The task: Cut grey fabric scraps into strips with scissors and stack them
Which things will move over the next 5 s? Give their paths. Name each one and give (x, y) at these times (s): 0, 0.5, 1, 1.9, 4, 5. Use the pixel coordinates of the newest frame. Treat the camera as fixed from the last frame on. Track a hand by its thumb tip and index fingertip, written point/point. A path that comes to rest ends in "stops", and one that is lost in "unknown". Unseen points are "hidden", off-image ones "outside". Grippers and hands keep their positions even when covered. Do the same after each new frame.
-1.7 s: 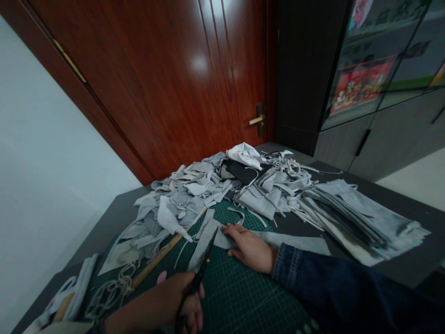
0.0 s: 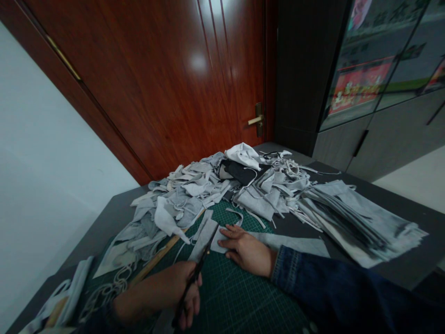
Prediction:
black-handled scissors: (197, 270) (173, 247) (155, 234) (160, 234) (156, 232) (156, 232)
wide light grey fabric strip: (274, 242) (274, 242) (272, 241) (230, 222) (214, 221) (335, 197)
left hand: (200, 296)/(202, 287) (171, 268)/(174, 265) (142, 255)/(148, 239) (144, 256)/(148, 243) unknown
right hand: (227, 258)/(216, 245) (227, 251)/(216, 235) (231, 245)/(229, 232) (219, 182)/(226, 179) (233, 211)/(213, 211) (370, 208)/(357, 198)

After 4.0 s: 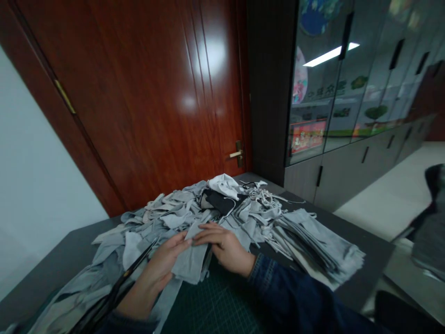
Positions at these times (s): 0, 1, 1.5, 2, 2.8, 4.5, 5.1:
wide light grey fabric strip: (193, 257) (311, 225) (323, 231) (304, 224) stops
right hand: (213, 244)/(193, 244) (331, 236)/(320, 226) (308, 250)/(308, 232) (295, 237)/(301, 224) (204, 247)/(195, 249) (207, 251)/(200, 253) (207, 250)/(201, 253)

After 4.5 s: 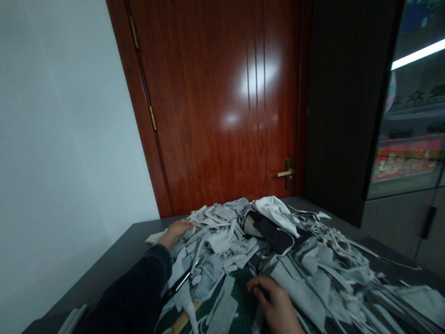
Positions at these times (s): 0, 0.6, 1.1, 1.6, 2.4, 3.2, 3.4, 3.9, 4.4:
cream fabric scrap: hidden (194, 211) (182, 209) (205, 228) (205, 228) (205, 228) (205, 228) (205, 228) hidden
grey seamed fabric scrap: hidden hidden hidden hidden (189, 201) (209, 207) (223, 227) (245, 272) (233, 280)
left hand: (196, 219)/(195, 220) (185, 224)/(186, 213) (186, 219)/(188, 221) (189, 231)/(189, 227) (189, 196)/(187, 188) (208, 201)/(207, 188) (224, 220)/(223, 206) (247, 269)/(250, 250) (226, 240)/(231, 234)
right hand: (257, 292)/(247, 291) (256, 291)/(248, 291) (257, 292)/(247, 292) (256, 291)/(248, 293) (256, 292)/(247, 292) (254, 286)/(246, 288) (251, 284)/(245, 272) (250, 292)/(242, 285) (249, 282)/(243, 283)

